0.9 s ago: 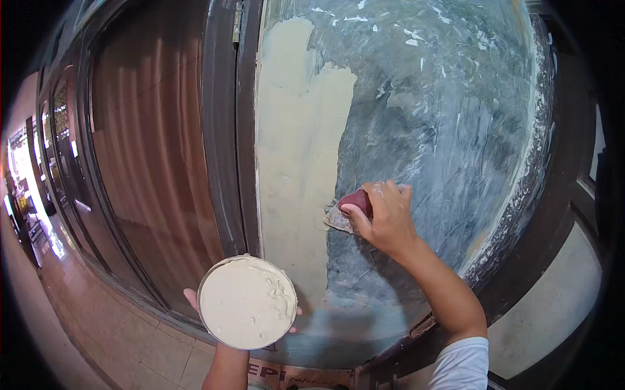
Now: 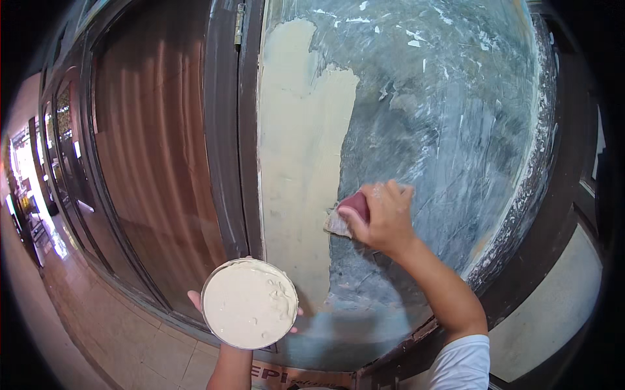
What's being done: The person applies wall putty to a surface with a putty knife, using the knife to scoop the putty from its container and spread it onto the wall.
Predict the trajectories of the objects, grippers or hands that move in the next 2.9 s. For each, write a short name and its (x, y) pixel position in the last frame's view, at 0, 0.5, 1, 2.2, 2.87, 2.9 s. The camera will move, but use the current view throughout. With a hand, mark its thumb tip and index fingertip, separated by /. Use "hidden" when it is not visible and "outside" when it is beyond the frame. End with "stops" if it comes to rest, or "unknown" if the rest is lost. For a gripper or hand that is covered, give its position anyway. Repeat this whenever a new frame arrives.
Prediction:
round container of cream putty: (249, 303) (249, 308) (251, 310) (267, 295) (273, 294) (273, 294)
red putty knife: (349, 214) (355, 199) (353, 201) (344, 283) (338, 289) (338, 289)
left hand: (187, 289)/(252, 261) (187, 292)/(251, 266) (185, 294)/(256, 269) (205, 282)/(262, 262) (218, 279)/(273, 263) (218, 279)/(272, 263)
right hand: (345, 208)/(362, 190) (349, 197)/(367, 182) (348, 194)/(367, 177) (363, 317)/(346, 314) (352, 322)/(338, 319) (352, 322)/(338, 319)

